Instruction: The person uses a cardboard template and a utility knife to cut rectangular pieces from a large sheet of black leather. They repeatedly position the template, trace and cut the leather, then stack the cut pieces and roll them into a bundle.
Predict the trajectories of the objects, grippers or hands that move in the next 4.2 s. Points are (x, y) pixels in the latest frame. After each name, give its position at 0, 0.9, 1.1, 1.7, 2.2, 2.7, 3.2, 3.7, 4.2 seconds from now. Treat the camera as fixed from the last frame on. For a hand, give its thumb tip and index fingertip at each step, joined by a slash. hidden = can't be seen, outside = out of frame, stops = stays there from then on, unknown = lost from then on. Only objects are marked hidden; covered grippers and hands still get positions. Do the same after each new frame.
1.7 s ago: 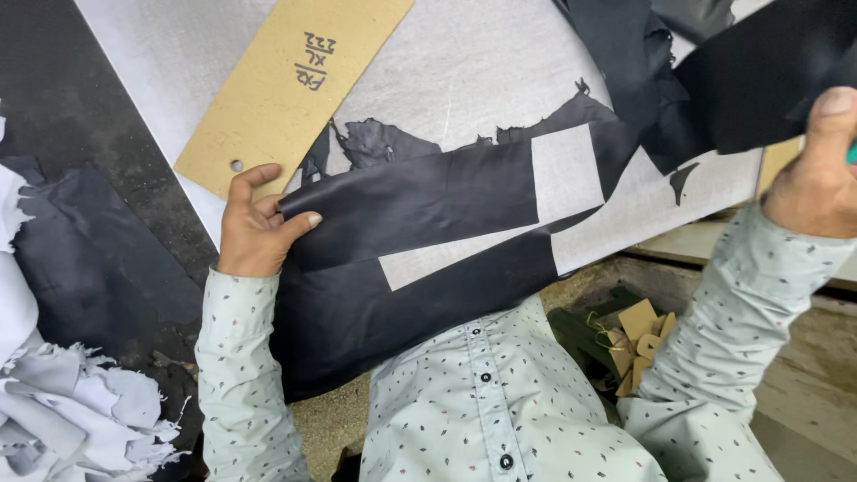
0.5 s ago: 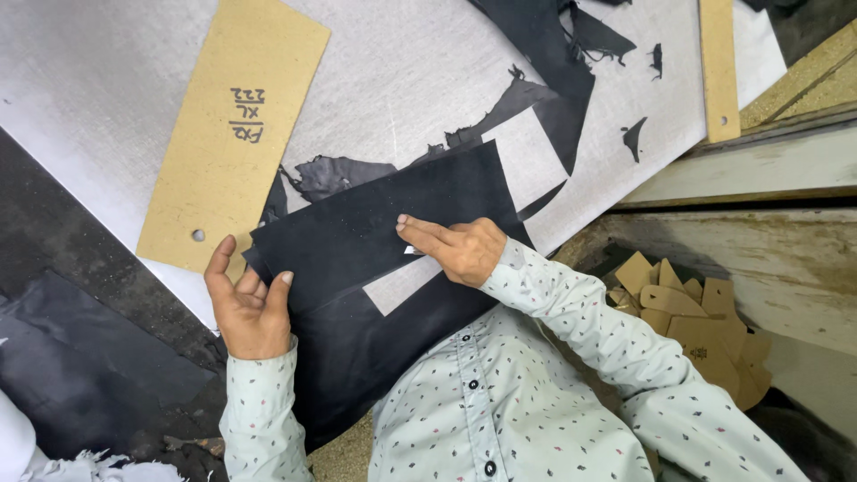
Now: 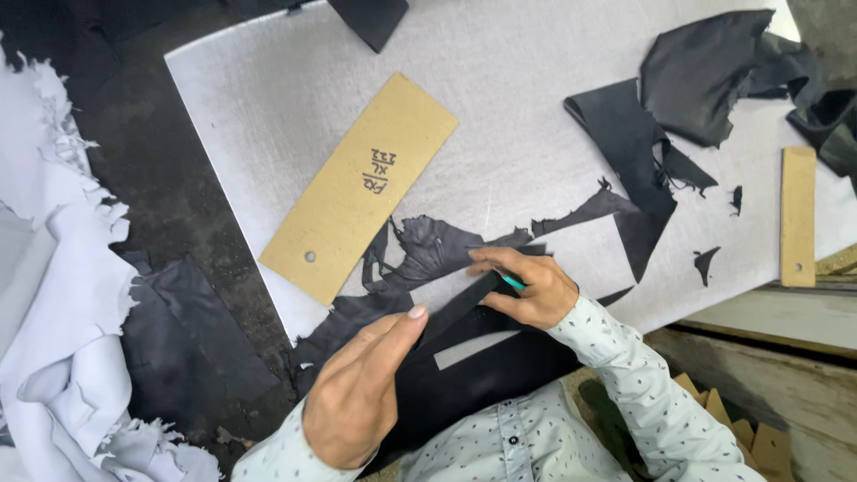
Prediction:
teal utility knife: (510, 280) (439, 137) (435, 136) (436, 138) (438, 137) (444, 130) (454, 193) (483, 209) (480, 201)
rectangular black leather piece: (462, 305) (353, 128) (358, 125) (346, 120) (348, 117) (351, 110) (368, 173) outside outside
rectangular black leather piece: (466, 324) (344, 140) (350, 136) (338, 130) (339, 127) (343, 120) (359, 174) outside outside
curved black leather piece: (368, 19) (368, 19) outside outside outside outside outside hidden hidden
left hand: (382, 344)/(405, 307) outside outside outside outside outside (340, 166)/(344, 146) outside outside
right hand: (486, 303)/(479, 258) (417, 150)/(416, 141) (415, 145)/(415, 135) (418, 141)/(418, 133) (418, 143)/(418, 135) (418, 139)/(416, 132) (422, 201)/(413, 195) (459, 207)/(457, 203) (457, 200)/(454, 197)

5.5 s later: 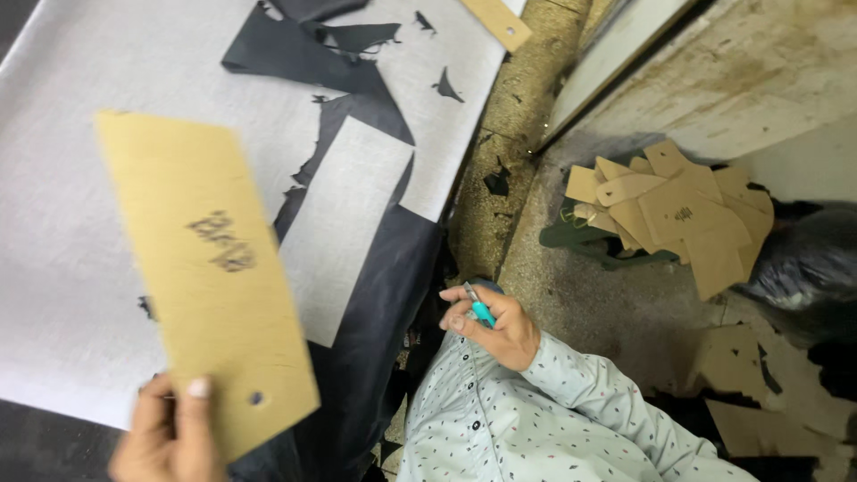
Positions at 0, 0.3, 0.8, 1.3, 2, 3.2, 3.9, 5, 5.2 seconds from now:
cardboard template marked XL 222: (208, 274) (523, 288) (730, 229) (730, 229) hidden hidden hidden hidden hidden
teal utility knife: (481, 309) (571, 312) (701, 280) (590, 287) (429, 262) (431, 130) (250, 318) stops
large ragged black leather sheet: (368, 321) (368, 321) (368, 321) (368, 321) (391, 381) (372, 161) (269, 263) stops
left hand: (203, 382)/(204, 374) (476, 337)/(478, 328) (537, 377)/(522, 398) (544, 362)/(517, 367) outside (299, 187)/(299, 182) outside outside outside
right hand: (460, 317)/(448, 298) (554, 300)/(548, 296) (683, 264)/(682, 266) (573, 288)/(570, 282) (428, 295)/(434, 276) (403, 140)/(395, 116) (282, 372)/(235, 361) (299, 402)/(264, 381) (301, 401)/(267, 381)

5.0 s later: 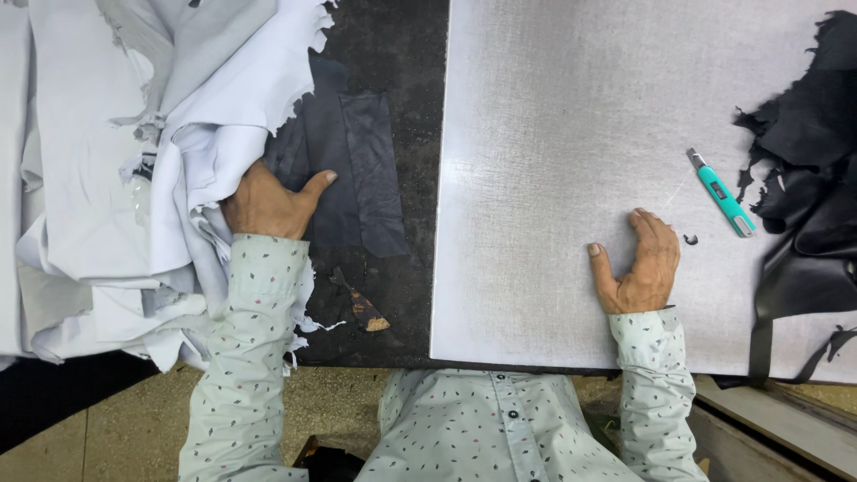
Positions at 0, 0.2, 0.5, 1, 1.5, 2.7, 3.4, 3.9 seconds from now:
stack of black leather strips: (345, 167) (345, 171) (340, 168) (341, 152) (341, 204) (418, 269) (424, 279) (426, 282)
left hand: (329, 178)/(250, 152) (338, 179)/(272, 164) (348, 175)/(301, 168) (366, 171)/(318, 150) (353, 214)/(348, 197) (420, 294)/(419, 265) (418, 295)/(421, 263) (401, 305)/(420, 273)
right hand: (595, 247)/(635, 216) (594, 249)/(634, 218) (594, 248)/(632, 217) (597, 252)/(631, 225) (413, 242)/(434, 219) (463, 318)/(479, 274) (465, 298)/(471, 299) (456, 303)/(469, 278)

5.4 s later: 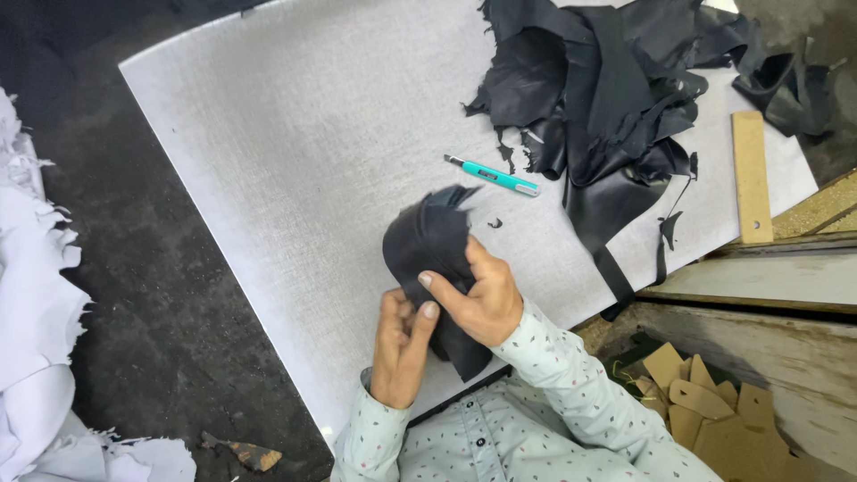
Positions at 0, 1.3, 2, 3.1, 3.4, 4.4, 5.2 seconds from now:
stack of black leather strips: (435, 261) (402, 280) (405, 275) (408, 274) stops
left hand: (425, 310)/(417, 293) (402, 282)/(389, 268) (412, 282)/(398, 263) (412, 295)/(405, 271) stops
right hand: (432, 281)/(434, 247) (430, 299)/(427, 271) (440, 294)/(436, 273) (446, 297)/(444, 268) (432, 304)/(442, 267) (438, 297)/(443, 265) (430, 313)/(443, 265)

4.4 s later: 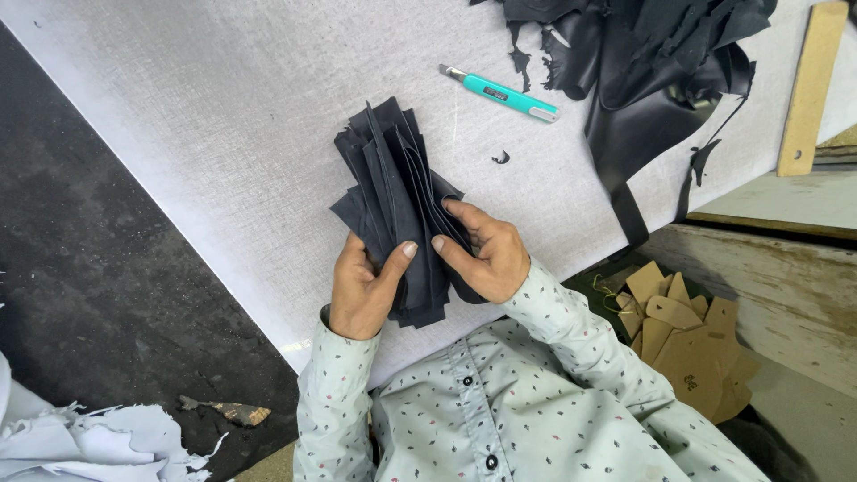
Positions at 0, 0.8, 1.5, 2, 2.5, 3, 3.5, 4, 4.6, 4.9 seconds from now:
left hand: (410, 248)/(397, 214) (405, 247)/(398, 213) (416, 246)/(398, 211) (423, 240)/(400, 214) (411, 246)/(400, 222) (422, 252)/(401, 222) (411, 251)/(404, 220) (412, 249)/(403, 223) (411, 252)/(400, 223) (409, 265)/(401, 228)
right hand: (438, 244)/(443, 202) (430, 263)/(444, 204) (450, 242)/(442, 201) (440, 255)/(440, 203) (460, 248)/(443, 204) (449, 244)/(440, 205) (440, 243)/(439, 205) (432, 246)/(436, 206) (441, 241)/(440, 203) (446, 243)/(442, 201)

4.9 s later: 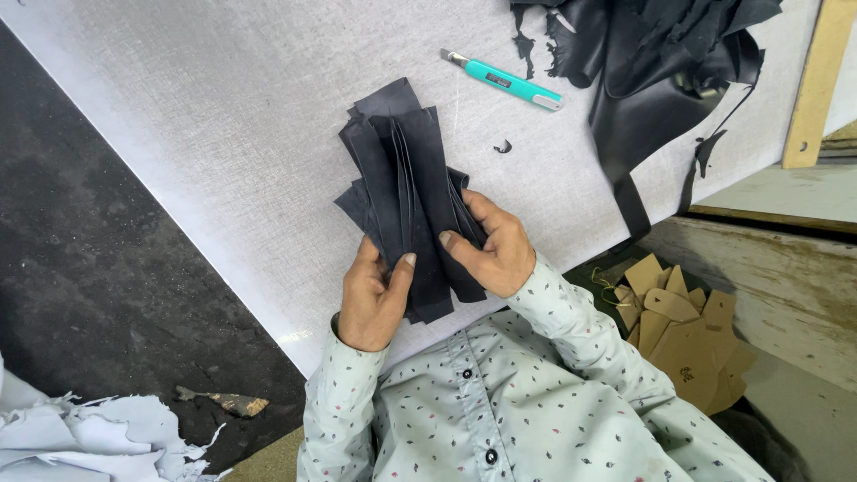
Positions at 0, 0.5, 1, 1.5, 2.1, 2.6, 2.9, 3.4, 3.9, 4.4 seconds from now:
left hand: (411, 258)/(402, 221) (416, 262)/(404, 218) (414, 259)/(405, 220) (421, 265)/(408, 221) (416, 267)/(405, 229) (415, 266)/(402, 221) (411, 263)/(400, 223) (437, 270)/(405, 230) (412, 270)/(398, 242) (413, 262)/(395, 226)
right hand: (448, 236)/(445, 194) (430, 249)/(441, 196) (442, 246)/(450, 194) (432, 250)/(445, 194) (439, 251)/(450, 188) (443, 248)/(461, 191) (451, 246)/(458, 193) (457, 237)/(456, 197) (449, 237)/(449, 195) (429, 249)/(450, 190)

